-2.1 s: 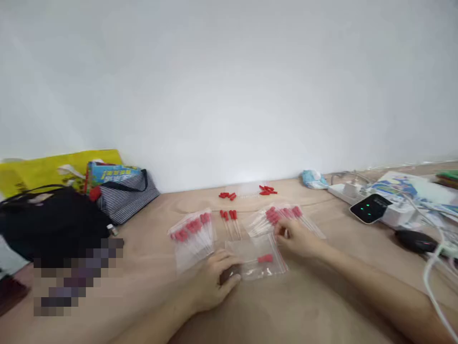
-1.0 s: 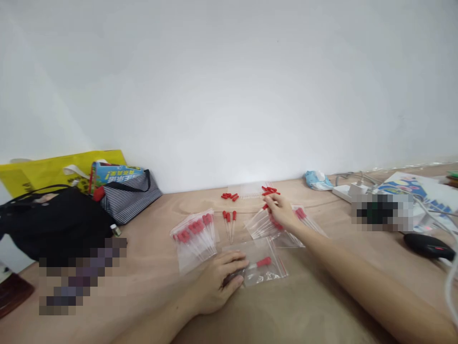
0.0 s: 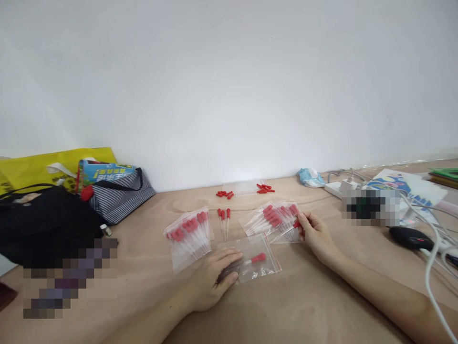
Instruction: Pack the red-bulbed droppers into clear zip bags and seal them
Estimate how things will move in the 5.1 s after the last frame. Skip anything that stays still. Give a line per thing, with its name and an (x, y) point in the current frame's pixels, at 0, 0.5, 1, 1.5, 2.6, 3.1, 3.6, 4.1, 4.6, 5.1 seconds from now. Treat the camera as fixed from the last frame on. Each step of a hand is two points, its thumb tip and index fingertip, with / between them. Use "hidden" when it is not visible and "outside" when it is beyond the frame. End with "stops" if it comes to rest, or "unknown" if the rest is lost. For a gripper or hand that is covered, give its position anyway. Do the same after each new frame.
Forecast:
red-bulbed dropper: (291, 228) (294, 227) (295, 228) (284, 232) (255, 250) (253, 252) (253, 252) (253, 252) hidden hidden
red-bulbed dropper: (228, 221) (228, 221) (228, 221) (228, 221) (228, 221) (228, 221) (228, 220) (293, 221) (263, 239) (256, 254)
left hand: (236, 276)/(245, 258) (235, 276)/(244, 257) (235, 275)/(243, 254) (236, 277)/(243, 254) (235, 275)/(243, 253) (236, 273)/(245, 260) (234, 270)/(246, 260) (235, 273)/(242, 253) (235, 274)/(243, 247) (235, 274)/(242, 249)
right hand: (298, 214)/(297, 224) (301, 212)/(300, 221) (302, 212)/(300, 220) (291, 218)/(290, 227) (262, 239)/(271, 242) (255, 220)/(256, 225) (227, 211)/(227, 210) (300, 205)/(301, 210) (273, 227)/(277, 228) (260, 237)/(267, 244)

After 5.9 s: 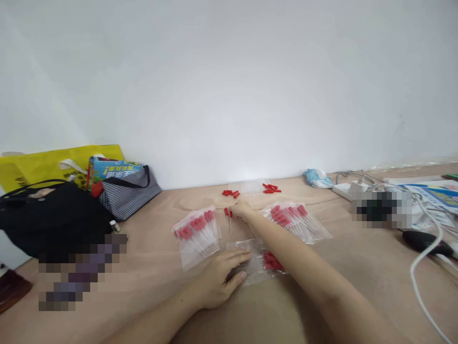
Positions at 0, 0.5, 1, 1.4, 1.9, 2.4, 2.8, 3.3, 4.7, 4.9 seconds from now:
clear zip bag of red-bulbed droppers: (256, 261) (259, 259) (260, 260) (258, 259) (259, 257) (253, 263) (259, 258) (260, 258) (261, 247) (257, 230)
red-bulbed dropper: (272, 221) (301, 221) (271, 240) (263, 248) (259, 249) hidden hidden hidden hidden hidden
red-bulbed dropper: (228, 219) (228, 219) (228, 219) (228, 219) (228, 219) (231, 225) (280, 200) (293, 221) hidden hidden
left hand: (244, 275)/(254, 259) (244, 274)/(250, 252) (244, 275)/(252, 247) (245, 274)/(251, 248) (245, 274)/(253, 253) (245, 275)/(252, 253) (244, 274)/(253, 254) (246, 275)/(253, 254) (235, 257)/(243, 247) (236, 254)/(243, 244)

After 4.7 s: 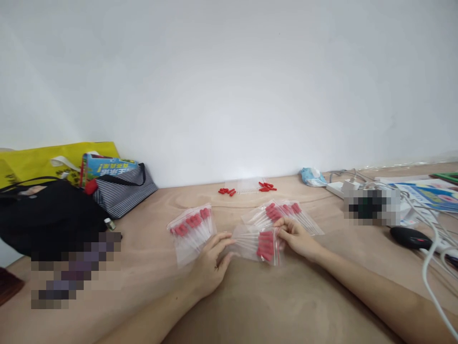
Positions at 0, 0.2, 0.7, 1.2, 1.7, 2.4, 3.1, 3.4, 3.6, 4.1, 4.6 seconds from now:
clear zip bag of red-bulbed droppers: (255, 245) (252, 228) (243, 226) (242, 223) stops
left hand: (230, 254)/(238, 244) (231, 251)/(238, 241) (245, 247)/(248, 231) (230, 244)/(236, 237) (229, 238)/(236, 238) (228, 238)/(234, 235) (241, 234)/(244, 233) (244, 234)/(246, 236) (244, 235)/(246, 236) (240, 235)/(243, 234) (237, 233)/(239, 231)
right hand: (272, 231)/(276, 229) (269, 230)/(273, 228) (260, 226)/(257, 225) (264, 236)/(261, 230) (260, 241)/(257, 236) (260, 232)/(258, 234) (256, 232)/(258, 236) (253, 234)/(254, 237) (252, 234)/(253, 237) (252, 232)/(251, 236) (256, 231)/(252, 236)

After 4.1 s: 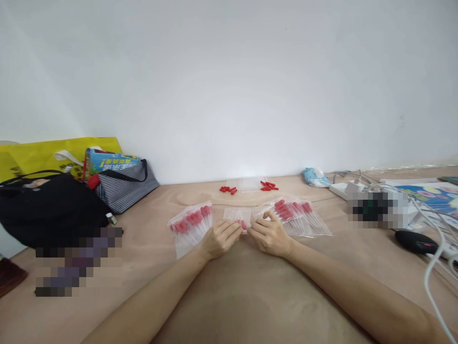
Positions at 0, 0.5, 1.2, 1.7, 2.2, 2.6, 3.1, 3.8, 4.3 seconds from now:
clear zip bag of red-bulbed droppers: (238, 220) (241, 220) (244, 219) (247, 215) (239, 206) stops
clear zip bag of red-bulbed droppers: (192, 229) (192, 229) (192, 229) (192, 229) (195, 232) (194, 232) (197, 203) (246, 215) (245, 217)
left hand: (241, 233)/(243, 232) (237, 231)/(239, 230) (236, 229)/(233, 231) (229, 226)/(236, 225) (186, 218)/(180, 216) (186, 219)/(177, 222) (187, 187)/(179, 184) (236, 224)/(243, 221) (240, 233)/(243, 232)
right hand: (252, 231)/(251, 234) (256, 230)/(252, 234) (259, 228)/(254, 232) (258, 223)/(261, 228) (250, 220)/(254, 222) (253, 221)/(254, 223) (249, 220)/(248, 210) (261, 221)/(256, 216) (262, 230)/(263, 233)

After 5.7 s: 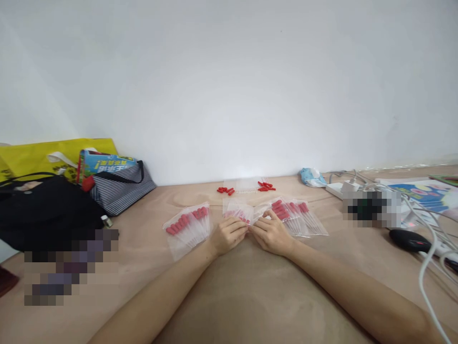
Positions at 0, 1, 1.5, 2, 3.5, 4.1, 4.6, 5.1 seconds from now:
clear zip bag of red-bulbed droppers: (240, 216) (242, 216) (247, 210) (244, 200) (244, 200) (244, 200) (244, 200) hidden
clear zip bag of red-bulbed droppers: (186, 233) (186, 233) (186, 233) (187, 234) (246, 220) stops
left hand: (247, 232)/(250, 232) (237, 230)/(229, 231) (203, 209)/(197, 216) (180, 228)/(171, 230) (232, 235)/(234, 235) (233, 235)/(237, 235) (246, 233)/(251, 232) (246, 231)/(249, 230)
right hand: (253, 231)/(252, 234) (263, 225)/(260, 230) (268, 216)/(268, 220) (265, 217)/(260, 214) (265, 231)/(260, 232) (265, 230)/(262, 233) (261, 229)/(256, 234) (255, 229)/(253, 233)

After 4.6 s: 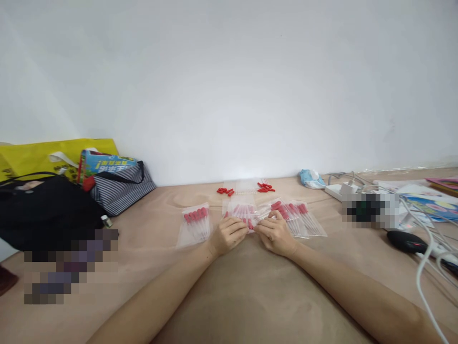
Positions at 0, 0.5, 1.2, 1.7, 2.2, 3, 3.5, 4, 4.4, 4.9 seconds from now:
clear zip bag of red-bulbed droppers: (244, 218) (244, 218) (245, 216) (249, 205) (248, 202) stops
clear zip bag of red-bulbed droppers: (194, 226) (194, 226) (194, 226) (196, 226) (210, 221) (242, 211) (244, 221) stops
left hand: (246, 233)/(251, 232) (245, 231)/(249, 231) (233, 229)/(235, 229) (192, 206)/(186, 207) unknown
right hand: (260, 230)/(256, 234) (255, 229)/(252, 233) (262, 227)/(260, 231) (265, 208)/(262, 211) (260, 221)/(260, 223) (258, 216)/(250, 214) (261, 233)/(257, 235) (257, 233)/(256, 238) (250, 237)/(253, 239) (254, 231)/(252, 235)

